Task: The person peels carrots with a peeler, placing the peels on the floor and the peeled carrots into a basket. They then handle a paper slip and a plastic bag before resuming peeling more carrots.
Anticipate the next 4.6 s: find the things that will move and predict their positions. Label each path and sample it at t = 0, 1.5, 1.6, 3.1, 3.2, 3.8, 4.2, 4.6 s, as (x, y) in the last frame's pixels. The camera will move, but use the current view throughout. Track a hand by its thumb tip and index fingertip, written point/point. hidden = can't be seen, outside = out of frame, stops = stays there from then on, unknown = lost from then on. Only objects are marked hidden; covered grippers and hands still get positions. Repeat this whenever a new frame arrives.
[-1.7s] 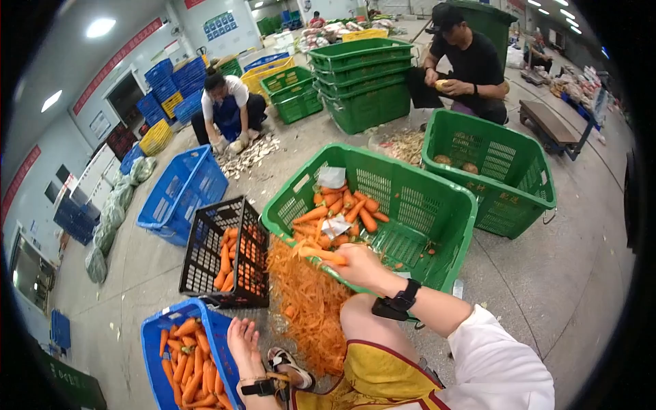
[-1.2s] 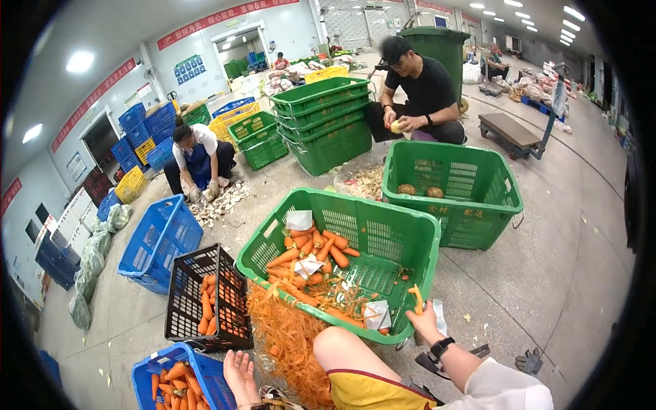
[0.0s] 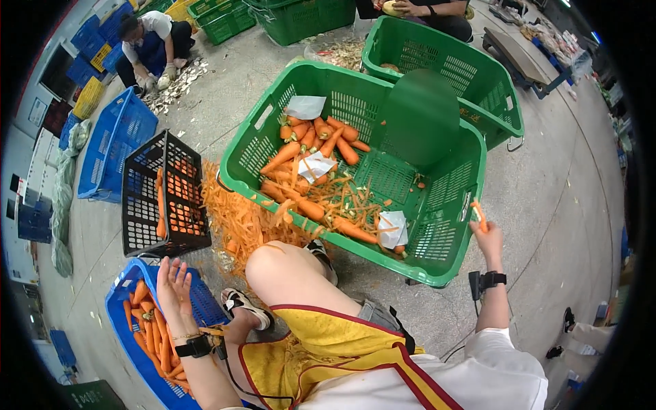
orange vegetable peeler: (480, 215) (316, 136) (304, 144) (210, 249) (211, 254) (216, 261) (216, 256) (113, 381)
large carrot: hidden (302, 157) (293, 166) (197, 261) (198, 262) (197, 263) (197, 262) (195, 254)
green plastic crate of carrots: (354, 172) (314, 166) stops
left hand: (161, 262)/(167, 256) (208, 250)/(199, 236) (214, 249)/(201, 232) (178, 252)/(183, 242) (178, 253)/(185, 242) (177, 255)/(184, 245) (177, 253)/(185, 244) (181, 251)/(188, 242)
right hand: (474, 225)/(481, 229) (321, 161)/(319, 145) (316, 168)/(308, 149) (221, 257)/(227, 253) (223, 261)/(227, 257) (230, 265)/(231, 264) (222, 267)/(223, 262) (131, 408)/(133, 407)

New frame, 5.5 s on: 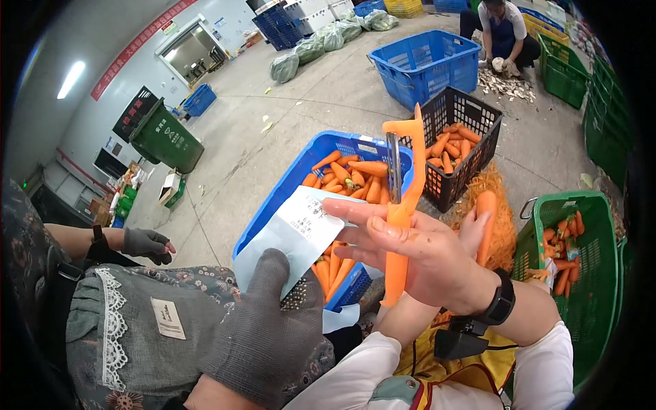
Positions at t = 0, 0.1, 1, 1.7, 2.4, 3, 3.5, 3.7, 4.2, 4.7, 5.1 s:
orange vegetable peeler: (402, 205) (402, 206) (403, 208) (400, 210) (484, 216) (483, 265) (524, 203) (487, 260) (517, 211) (500, 236) (504, 219)
large carrot: (485, 225) (486, 227) (485, 228) (484, 229) (479, 226) (479, 236) (484, 245) (481, 236) (482, 243) stops
left hand: (489, 222)/(492, 220) (489, 224)/(492, 221) (487, 226)/(490, 222) (480, 225)/(484, 220) (472, 213)/(484, 210) (475, 204)/(495, 216) (484, 210)/(503, 223) (480, 204)/(502, 223) (481, 205)/(499, 216) stops
right hand: (368, 217)/(330, 212) (369, 220)/(329, 211) (372, 216)/(329, 209) (367, 224)/(326, 212) (478, 240)/(475, 226) (501, 262)/(506, 258) (511, 253)/(518, 256) (508, 256)/(515, 258) (517, 241)/(523, 243) (514, 244)/(521, 246) (520, 232)/(526, 234)

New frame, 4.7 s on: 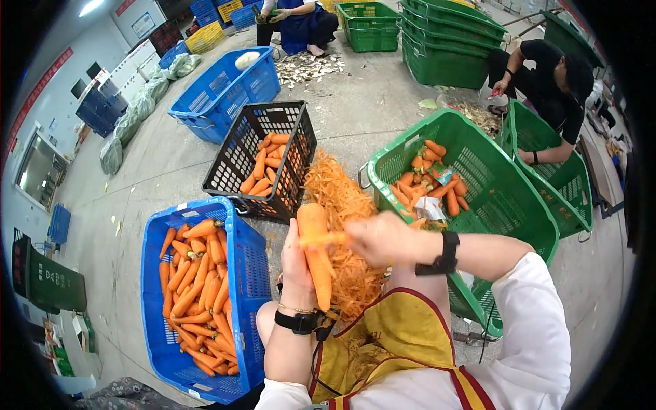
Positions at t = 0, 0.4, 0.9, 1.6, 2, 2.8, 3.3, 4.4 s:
orange vegetable peeler: (328, 239) (326, 217) (325, 201) (325, 193) (324, 234) (328, 290) (323, 204) (339, 212)
left hand: (290, 220)/(319, 218) (294, 222)/(321, 217) (287, 221)/(315, 215) (286, 219)/(318, 218) (287, 219)/(318, 222) (286, 219)/(318, 221) (292, 218)/(323, 215) (269, 229)/(286, 214)
right hand: (348, 237)/(360, 232) (352, 218)/(362, 214) (348, 239)/(359, 235) (340, 222)/(352, 218) (347, 252)/(356, 245) (345, 255)/(356, 249) (347, 227)/(357, 222) (360, 221)/(371, 217)

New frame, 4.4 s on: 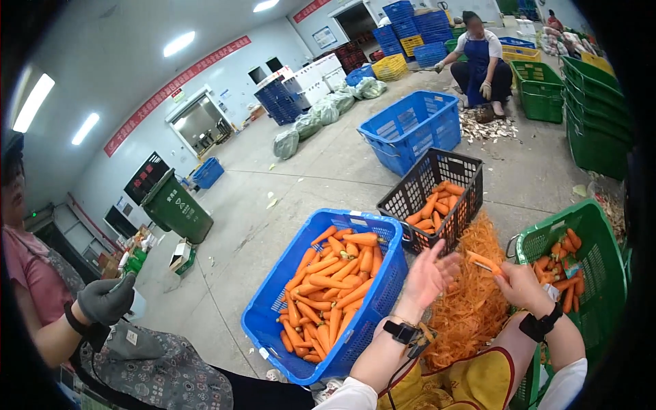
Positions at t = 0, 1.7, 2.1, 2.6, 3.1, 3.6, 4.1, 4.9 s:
orange vegetable peeler: (486, 264) (505, 289) stops
left hand: (431, 257)/(446, 252) (454, 303)/(469, 282) (460, 310)/(464, 280) (463, 299)/(464, 287) (439, 286)/(445, 287) stops
right hand: (497, 278)/(506, 278) (515, 304)/(523, 303) stops

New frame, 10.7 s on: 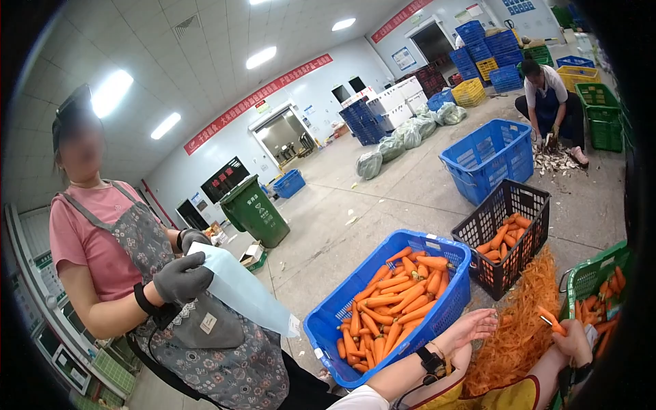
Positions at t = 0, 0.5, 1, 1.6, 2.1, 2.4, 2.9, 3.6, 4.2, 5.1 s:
left hand: (488, 309)/(496, 311) (488, 309)/(496, 311) (489, 308)/(495, 310) (488, 308)/(495, 310) (489, 308)/(496, 310) (488, 308)/(494, 310) (488, 308)/(495, 310) (352, 269)/(359, 260) (313, 281)/(313, 258) (311, 324)/(321, 307)

